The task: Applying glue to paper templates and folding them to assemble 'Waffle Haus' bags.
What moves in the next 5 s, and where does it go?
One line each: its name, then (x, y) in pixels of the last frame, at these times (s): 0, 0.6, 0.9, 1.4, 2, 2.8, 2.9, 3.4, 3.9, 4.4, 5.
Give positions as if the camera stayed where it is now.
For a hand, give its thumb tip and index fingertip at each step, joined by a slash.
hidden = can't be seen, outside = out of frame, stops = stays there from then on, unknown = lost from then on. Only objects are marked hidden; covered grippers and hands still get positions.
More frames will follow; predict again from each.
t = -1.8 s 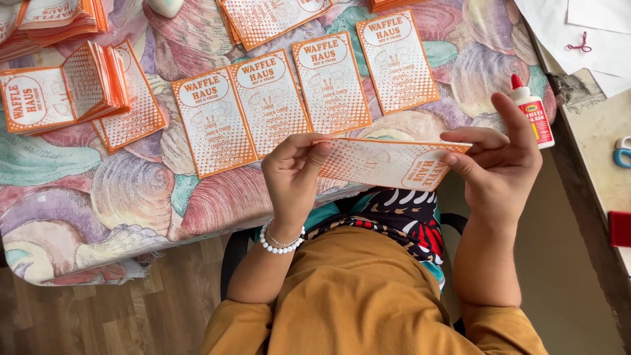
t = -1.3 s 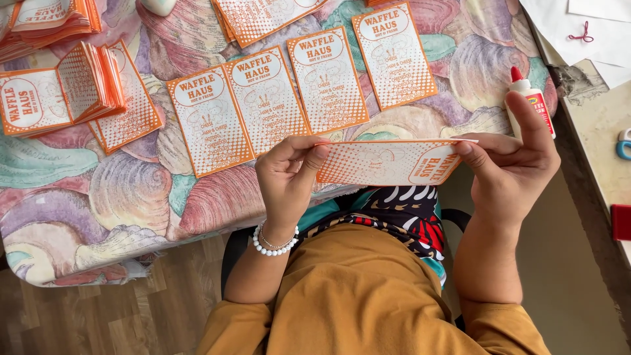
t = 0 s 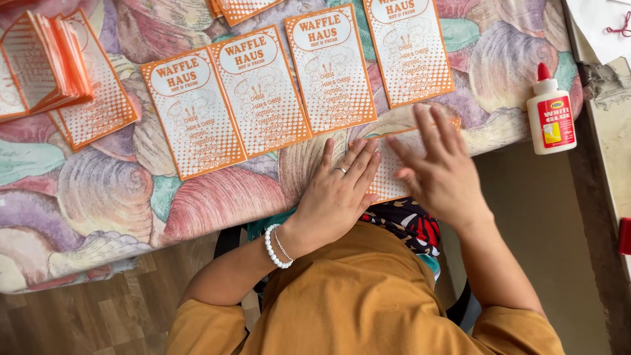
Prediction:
orange and white Waffle Haus paper bag: (399, 164) (397, 148) (401, 145) (400, 143) (398, 147) (530, 30) (531, 22) (554, 69) stops
orange and white Waffle Haus paper bag: (408, 47) (408, 47) (408, 47) (408, 47) (408, 47) (409, 36) (410, 40) (412, 52) (423, 119) (421, 117) (437, 132)
left hand: (381, 194)/(381, 154) (374, 194)/(381, 152) (374, 194)/(382, 152) (376, 195)/(382, 153) (373, 191)/(379, 153) (428, 92)/(436, 91) (432, 89)/(431, 100) (434, 97)/(430, 110) (418, 161)/(433, 131) (414, 162)/(431, 138) (409, 178)/(422, 165)
right hand: (393, 174)/(387, 141) (455, 143)/(446, 115) (459, 140)/(454, 116) (423, 164)/(416, 124) (495, 147)/(488, 129) (541, 42)/outside (540, 34)/outside (524, 74)/(567, 19) (476, 125)/(491, 103) (471, 110)/(473, 98) (461, 168)/(499, 149)

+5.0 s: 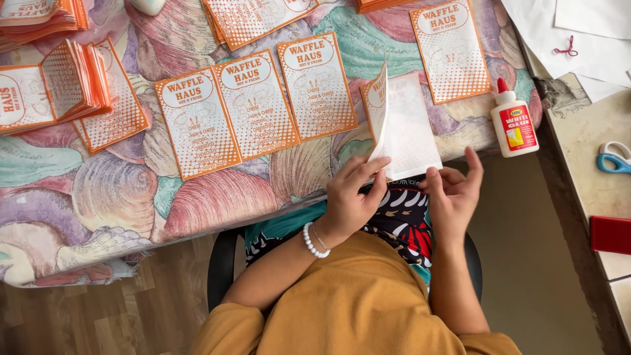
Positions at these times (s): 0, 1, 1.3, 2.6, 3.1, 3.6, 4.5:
orange and white Waffle Haus paper bag: (402, 126) (404, 110) (401, 110) (402, 105) (402, 105) (402, 105) (385, 96)
white glue bottle with red tip: (513, 123) (513, 123) (513, 123) hidden hidden hidden (417, 159)
left hand: (381, 168)/(391, 155) (359, 205)/(365, 165) (357, 205)/(365, 167) (305, 177)/(309, 168) (313, 188)/(314, 187) (307, 222)/(302, 222) (341, 174)/(356, 160)
right hand: (435, 166)/(468, 149) (474, 123)/(497, 98) (490, 166)/(514, 117) unknown

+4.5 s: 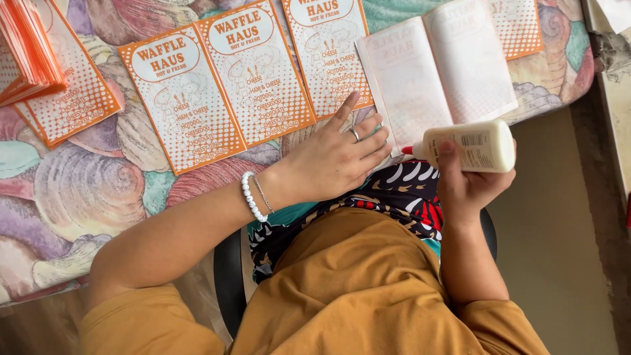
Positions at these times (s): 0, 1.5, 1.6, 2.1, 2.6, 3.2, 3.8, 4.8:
orange and white Waffle Haus paper bag: (438, 71) (434, 73) (435, 74) (435, 75) (436, 75) (440, 77) (459, 82) (434, 92)
white glue bottle with red tip: (467, 147) (485, 144) (459, 155) (487, 148) (525, 135) (516, 140) (594, 170) (585, 162)
left hand: (373, 166)/(389, 147) (365, 173)/(388, 146) (365, 173)/(389, 146) (364, 172)/(388, 146) (363, 170)/(388, 146) (366, 168)/(387, 148) (413, 93)/(425, 98) (407, 132)/(422, 113)
right hand: (444, 144)/(464, 134) (468, 137)/(487, 148) (447, 148)/(488, 163) (475, 135)/(485, 151) (513, 124)/(528, 128) (507, 129)/(511, 135) (610, 176)/(588, 169) (598, 160)/(577, 156)

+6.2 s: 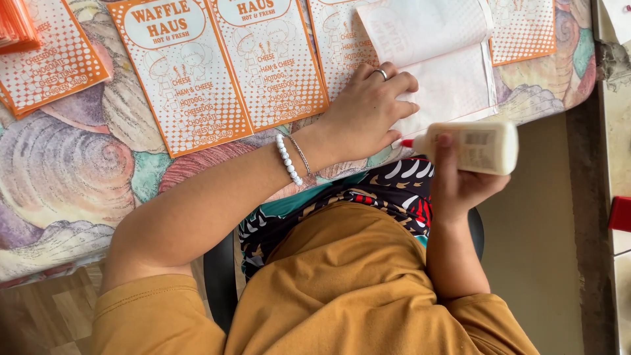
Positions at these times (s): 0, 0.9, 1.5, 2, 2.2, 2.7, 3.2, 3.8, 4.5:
white glue bottle with red tip: (467, 147) (477, 145) (520, 135) (552, 130) (514, 139) (506, 140) (546, 133) (557, 130) (573, 125)
right hand: (449, 132)/(463, 143) (452, 133)/(477, 132) (494, 119)/(503, 133) (526, 114)/(552, 120) (494, 123)/(511, 129) (485, 126)/(515, 130) (523, 118)/(553, 123) (534, 117)/(573, 122) (545, 116)/(583, 122)

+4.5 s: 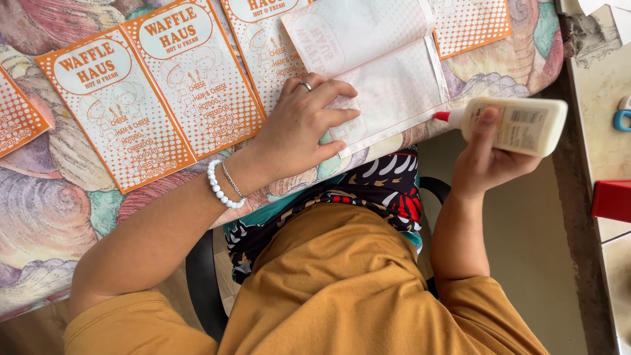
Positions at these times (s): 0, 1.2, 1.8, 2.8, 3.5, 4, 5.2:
orange and white Waffle Haus paper bag: (368, 63) (378, 63) (375, 63) (397, 104) (434, 187) (406, 218) (369, 227)
white glue bottle with red tip: (509, 124) (537, 84) (552, 64) stops
left hand: (341, 144)/(355, 118) (357, 69)/outside (355, 69)/outside (408, 64)/(404, 26) (411, 170)/(401, 164) (387, 216)/(372, 177) (336, 209)/(335, 205)
right hand: (497, 109)/(537, 112) (534, 92)/(558, 94) (563, 97)/(577, 74) (408, 155)/(411, 141) (511, 178)/(562, 116) (442, 190)/(539, 136) (425, 200)/(452, 170)

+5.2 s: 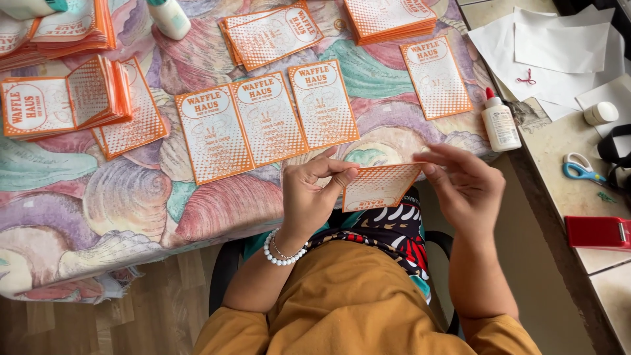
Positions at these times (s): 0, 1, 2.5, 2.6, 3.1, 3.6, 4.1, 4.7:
orange and white Waffle Haus paper bag: (379, 186) (360, 182) (384, 173) (385, 165) (369, 168) stops
left hand: (357, 168)/(356, 166) (310, 164)/(311, 146) (335, 151)/(336, 151) (331, 148)/(334, 143) (358, 193)/(356, 159) (358, 197)/(355, 158) stops
right hand: (417, 168)/(432, 146) (386, 178)/(418, 117) (437, 146)/(454, 129) (433, 140)/(441, 134) (406, 140)/(409, 125) (396, 153)/(397, 136) (405, 159)/(404, 136) (386, 161)/(382, 135)

